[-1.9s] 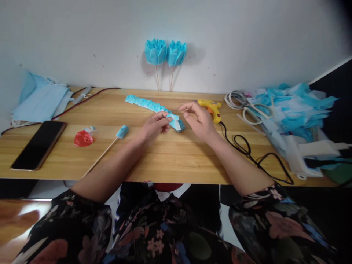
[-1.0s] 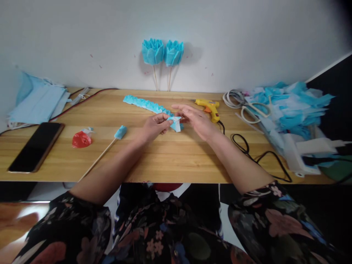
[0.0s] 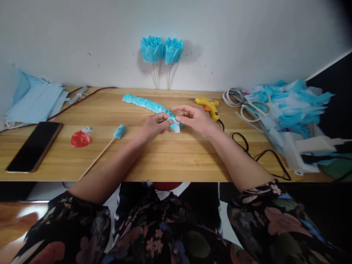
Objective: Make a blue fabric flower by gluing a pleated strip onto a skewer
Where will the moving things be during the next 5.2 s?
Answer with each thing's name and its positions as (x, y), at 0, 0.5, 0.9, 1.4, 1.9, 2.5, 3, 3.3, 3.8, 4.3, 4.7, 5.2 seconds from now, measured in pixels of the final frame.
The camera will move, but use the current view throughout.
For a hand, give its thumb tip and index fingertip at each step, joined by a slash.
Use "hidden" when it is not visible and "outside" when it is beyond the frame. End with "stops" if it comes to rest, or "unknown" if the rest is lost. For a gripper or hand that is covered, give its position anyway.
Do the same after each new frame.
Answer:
small blue fabric petal: (174, 122) (175, 122) (174, 122) (173, 121) (175, 121) (175, 122) (173, 120) (173, 123) (169, 119) (169, 118) stops
left hand: (175, 122)/(170, 124) (176, 122)/(172, 121) (176, 123)/(170, 126) (175, 122)/(169, 126) (176, 123)/(173, 120) (173, 118)/(167, 123) (169, 111)/(166, 120) (175, 119)/(170, 122) (167, 114)/(165, 118) stops
right hand: (175, 119)/(171, 111) (175, 119)/(170, 110) (175, 118)/(170, 109) (173, 121)/(169, 112) (176, 120)/(170, 109) (176, 113)/(170, 110) (176, 117)/(171, 108) (175, 118)/(169, 111) (183, 104)/(179, 100) (177, 115)/(178, 119) (177, 117)/(171, 108) (170, 121)/(170, 123)

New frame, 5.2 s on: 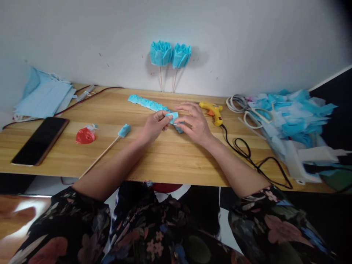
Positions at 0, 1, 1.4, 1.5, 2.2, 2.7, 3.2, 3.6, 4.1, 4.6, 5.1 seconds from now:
left hand: (173, 116)/(171, 119) (177, 119)/(173, 122) (178, 120)/(174, 122) (177, 119)/(175, 120) (176, 120)/(171, 121) (174, 118)/(169, 119) (177, 121)/(174, 115) (179, 123)/(171, 126) (177, 122)/(172, 123) (179, 123)/(173, 126) (178, 124)/(173, 127)
right hand: (175, 123)/(174, 125) (177, 120)/(178, 117) (178, 121)/(176, 109) (179, 121)/(176, 109) (178, 120)/(176, 108) (177, 122)/(173, 111) (179, 122)/(173, 110) (180, 117)/(175, 109) stops

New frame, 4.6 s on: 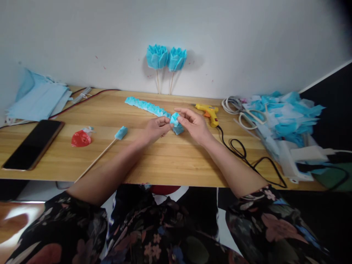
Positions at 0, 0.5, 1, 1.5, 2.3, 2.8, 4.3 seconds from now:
small blue fabric petal: (175, 119) (175, 120) (177, 121) (176, 123) (186, 113) (186, 113) (178, 117)
left hand: (176, 125)/(170, 128) (174, 126)/(170, 128) (175, 125)/(169, 127) (175, 125)/(169, 128) (172, 121)/(168, 125) (180, 150)/(173, 152) (177, 122)/(172, 126)
right hand: (177, 117)/(173, 111) (178, 117)/(174, 111) (179, 123)/(170, 114) (177, 120)/(172, 112) (187, 110)/(185, 102) (188, 109)/(185, 102) (177, 120)/(174, 107)

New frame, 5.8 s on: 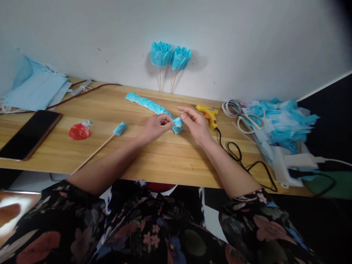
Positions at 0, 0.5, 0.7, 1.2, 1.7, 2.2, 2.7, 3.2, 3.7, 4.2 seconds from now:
small blue fabric petal: (178, 122) (175, 117) (176, 117) (176, 116) (175, 115) (177, 117) stops
left hand: (175, 123)/(171, 126) (173, 119)/(169, 121) (172, 118)/(169, 120) (176, 119)/(171, 122) (175, 119)/(168, 123) (176, 121)/(171, 125) (173, 116)/(170, 118) (172, 120)/(170, 123) (175, 120)/(171, 124) (173, 118)/(171, 119)
right hand: (179, 115)/(176, 109) (183, 112)/(180, 105) (179, 115)/(178, 107) (179, 116)/(178, 106) (182, 112)/(177, 106) (179, 116)/(177, 107) (178, 119)/(176, 108) (174, 122)/(172, 110) (177, 121)/(173, 109) (178, 119)/(176, 107)

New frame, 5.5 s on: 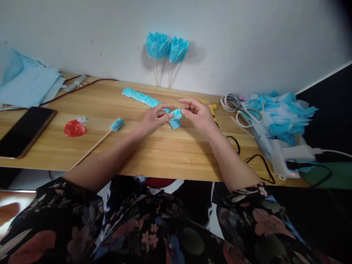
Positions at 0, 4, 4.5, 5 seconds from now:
small blue fabric petal: (177, 114) (186, 163) stops
yellow hot glue gun: (211, 108) (202, 116) (207, 112) (203, 115)
left hand: (174, 114)/(173, 111) (170, 127)/(172, 131) unknown
right hand: (179, 111)/(177, 103) (206, 128)/(204, 125) (211, 124)/(212, 123) (207, 126)/(207, 125)

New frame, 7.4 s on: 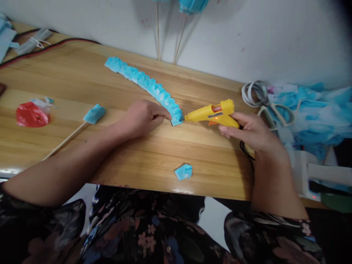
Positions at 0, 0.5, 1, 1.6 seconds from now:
yellow hot glue gun: hidden hidden (222, 111) (210, 103)
left hand: (160, 116)/(171, 121) (160, 113)/(170, 113) (162, 119)/(171, 123) (155, 113)/(164, 116)

